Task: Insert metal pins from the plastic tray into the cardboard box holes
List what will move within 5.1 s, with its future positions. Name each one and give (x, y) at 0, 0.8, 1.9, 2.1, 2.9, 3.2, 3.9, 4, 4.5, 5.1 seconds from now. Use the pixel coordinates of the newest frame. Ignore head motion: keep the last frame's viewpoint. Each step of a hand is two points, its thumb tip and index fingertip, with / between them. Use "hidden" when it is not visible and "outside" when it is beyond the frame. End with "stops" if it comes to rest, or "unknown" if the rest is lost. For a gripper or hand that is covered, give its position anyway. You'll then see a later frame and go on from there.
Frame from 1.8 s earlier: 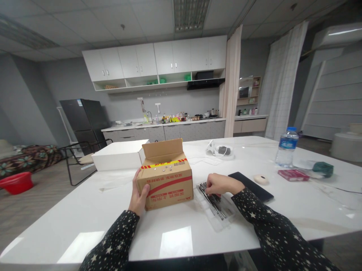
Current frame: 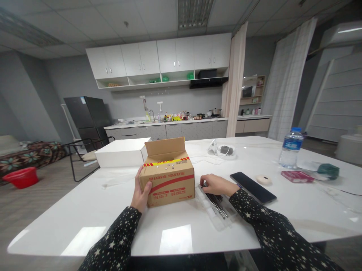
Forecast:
dark metal pin: hidden hidden hidden hidden (203, 172) (204, 167) (169, 156) (163, 157) (157, 162) (155, 161)
right hand: (206, 189)/(202, 187) (206, 184)/(203, 182) (200, 178)/(201, 177) (201, 181)/(202, 181) (201, 166)/(202, 165) (204, 159)/(206, 160) (167, 148)/(170, 147) (159, 150)/(161, 149) (154, 154)/(153, 152) (151, 146)/(150, 149)

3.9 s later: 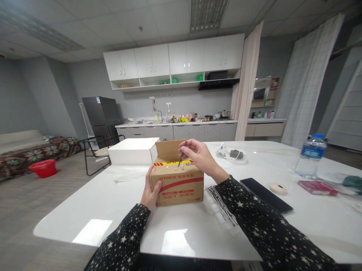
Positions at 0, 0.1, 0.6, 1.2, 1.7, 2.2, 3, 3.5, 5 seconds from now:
dark metal pin: (181, 157) (174, 157) (168, 162) (167, 161) (167, 165) (168, 167) (168, 167) (168, 168) hidden
right hand: (180, 149)/(181, 148) (172, 150)/(173, 149) (166, 154)/(164, 152) (164, 146)/(163, 149) (167, 147)/(167, 153) (163, 147)/(169, 156) (169, 146)/(171, 154) (169, 148)/(171, 155) (161, 149)/(167, 159)

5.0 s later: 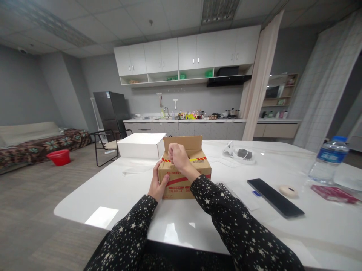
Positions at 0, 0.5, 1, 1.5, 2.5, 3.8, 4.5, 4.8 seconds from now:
right hand: (170, 143)/(175, 153) (176, 143)/(178, 151) (171, 145)/(174, 154) (172, 145)/(174, 154) (181, 152)/(174, 149) (180, 164)/(176, 170) (223, 178)/(220, 180) (225, 189)/(222, 187)

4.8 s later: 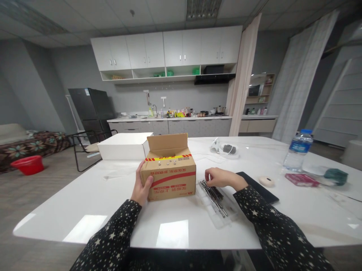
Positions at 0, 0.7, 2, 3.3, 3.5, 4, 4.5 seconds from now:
right hand: (210, 185)/(208, 183) (209, 182)/(209, 183) (182, 155)/(182, 153) stops

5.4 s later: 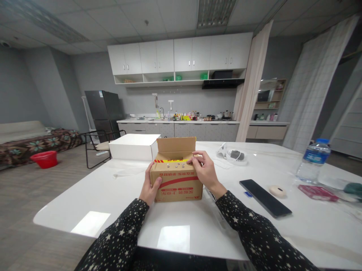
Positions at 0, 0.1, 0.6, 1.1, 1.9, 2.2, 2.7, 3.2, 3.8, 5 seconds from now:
right hand: (192, 157)/(193, 154) (194, 155)/(195, 153) (192, 158)/(192, 155) (192, 159)/(192, 155) (192, 160)/(191, 156) (192, 159)/(191, 156) (192, 159)/(191, 156) (192, 160)/(190, 157) (192, 162)/(190, 158) (192, 163)/(189, 163)

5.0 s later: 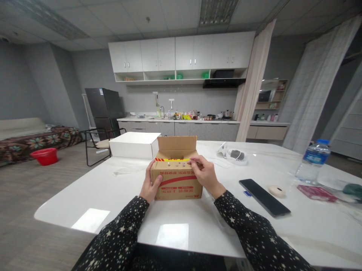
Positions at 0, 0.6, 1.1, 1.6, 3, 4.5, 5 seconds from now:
thin metal pin: hidden hidden hidden hidden hidden (221, 182) (217, 170)
left hand: (160, 175)/(153, 160) (160, 175)/(153, 161) (160, 175)/(152, 160) (160, 175)/(153, 160) (148, 169)/(149, 161) (148, 166)/(150, 160) (148, 169)/(152, 160)
right hand: (193, 162)/(190, 161) (195, 164)/(189, 166) (194, 165)/(188, 167) (212, 156)/(208, 159) (222, 201)/(219, 197) (213, 166)/(218, 174) (219, 172)/(221, 169)

